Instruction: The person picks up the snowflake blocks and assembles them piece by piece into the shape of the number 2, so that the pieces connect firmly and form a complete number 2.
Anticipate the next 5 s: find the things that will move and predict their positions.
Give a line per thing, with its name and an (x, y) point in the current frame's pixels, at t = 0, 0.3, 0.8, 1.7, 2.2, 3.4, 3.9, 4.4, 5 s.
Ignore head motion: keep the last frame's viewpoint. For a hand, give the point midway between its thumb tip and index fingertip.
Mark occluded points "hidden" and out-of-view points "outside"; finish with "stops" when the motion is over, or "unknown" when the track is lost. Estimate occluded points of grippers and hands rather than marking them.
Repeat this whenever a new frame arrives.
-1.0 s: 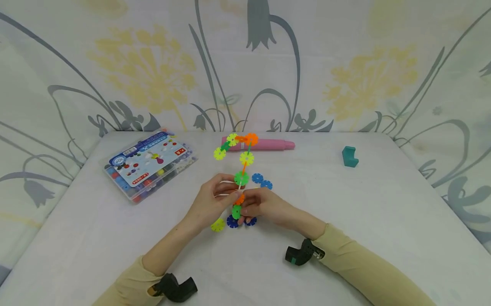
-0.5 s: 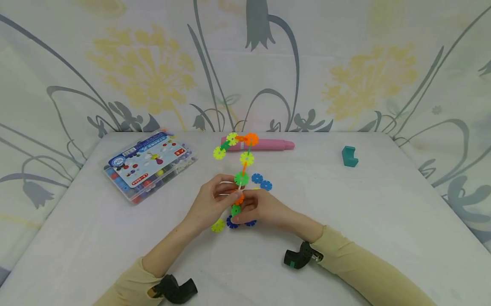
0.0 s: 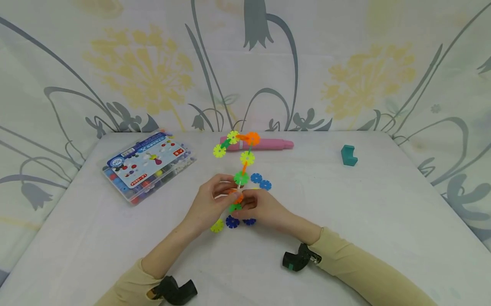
left hand: (240, 187) (240, 186) (242, 187) (240, 181) (242, 187) (242, 187) (242, 187) (248, 195) (249, 194)
right hand: (234, 209) (237, 206) (233, 209) (231, 209) (231, 209) (233, 210) (245, 189) (254, 181) (254, 183)

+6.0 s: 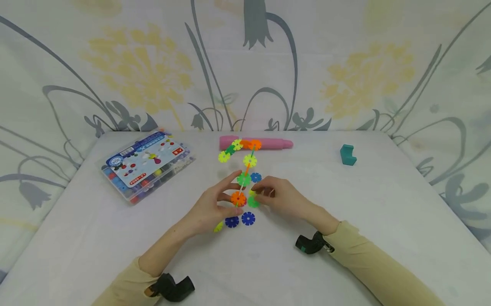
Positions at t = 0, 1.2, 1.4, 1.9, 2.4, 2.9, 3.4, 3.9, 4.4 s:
multicolored snowflake block assembly: (243, 179) (237, 169) stops
green snowflake block: (254, 201) (233, 212) (232, 213) (230, 215) (230, 217) (228, 218) (229, 213) stops
light blue snowflake block: (265, 184) (265, 184) (265, 184) (265, 184) (265, 184) (265, 184) (264, 183) (265, 191) (243, 201)
left hand: (245, 190) (239, 179) (240, 180) (241, 183) (242, 184) (241, 184) (238, 186) stops
right hand: (255, 194) (236, 215) (234, 215) (234, 215) (235, 214) (234, 216) (263, 183) (264, 191) (246, 204)

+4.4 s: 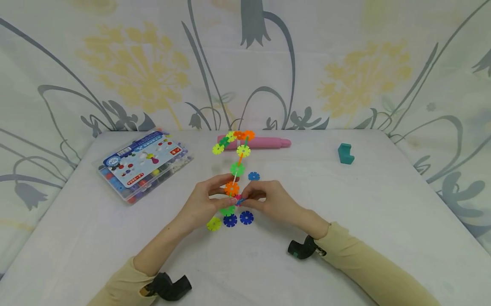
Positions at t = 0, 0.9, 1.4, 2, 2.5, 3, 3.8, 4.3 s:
multicolored snowflake block assembly: (237, 169) (237, 169) (221, 174) (224, 186) (232, 184) stops
green snowflake block: (228, 210) (227, 210) (210, 216) (204, 221) (212, 217) (213, 214) (209, 210) (211, 210)
light blue snowflake block: (241, 201) (242, 201) (253, 195) (244, 210) (256, 223) (244, 231) (235, 242) (224, 206)
light blue snowflake block: (254, 176) (254, 176) hidden hidden (249, 221) hidden hidden (250, 234)
yellow snowflake block: (254, 192) (254, 192) (254, 192) (254, 192) (265, 220) hidden hidden hidden
pink snowflake block: (238, 197) (238, 197) (238, 197) (235, 209) (242, 222) stops
dark blue snowflake block: (246, 218) (246, 218) (246, 218) (246, 218) (256, 230) stops
dark blue snowflake block: (230, 220) (230, 220) (230, 220) (230, 220) (230, 220) (229, 225) (230, 239) (233, 239)
left hand: (238, 187) (236, 186) (220, 191) (221, 199) (227, 197) (227, 196) (214, 209) (216, 210)
right hand: (244, 203) (245, 200) (253, 190) (246, 208) (258, 216) (245, 224) (233, 232) (228, 206)

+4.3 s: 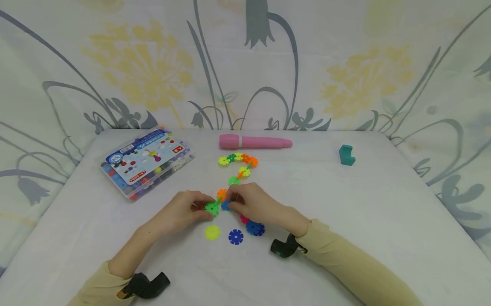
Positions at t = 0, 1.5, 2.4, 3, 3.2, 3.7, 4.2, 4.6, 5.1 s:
yellow snowflake block: hidden hidden (264, 214) (248, 212) (241, 211) (239, 211) (238, 212) (238, 209) (237, 208)
right hand: (229, 205) (239, 209) (261, 212) (248, 212) (244, 207) stops

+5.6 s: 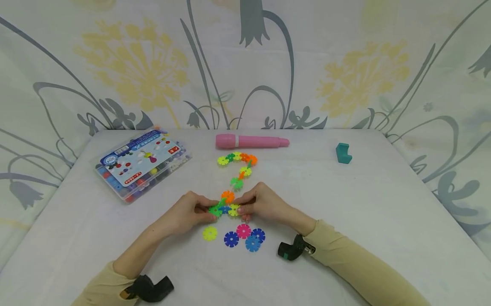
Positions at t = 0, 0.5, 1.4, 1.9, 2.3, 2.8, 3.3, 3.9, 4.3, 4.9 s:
light blue snowflake block: (252, 243) (252, 243) (255, 247) (256, 246) (256, 243) (254, 218) (250, 209) (247, 209) stops
right hand: (237, 207) (236, 209) (253, 240) (256, 240) (256, 238) (258, 216) (253, 210) (250, 211) stops

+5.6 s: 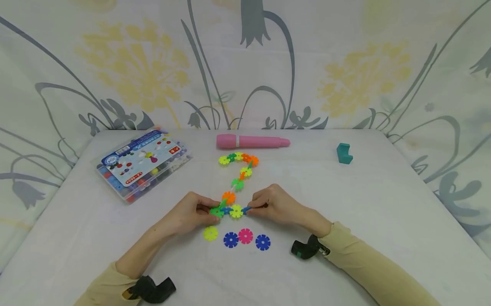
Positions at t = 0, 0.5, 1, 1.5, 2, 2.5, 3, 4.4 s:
dark blue snowflake block: (262, 242) (262, 242) (262, 242) (262, 242) (265, 244) (264, 243) (260, 207) (256, 211)
right hand: (249, 214) (248, 213) (247, 214) (257, 214) (264, 239) (264, 239) (259, 206) (256, 209)

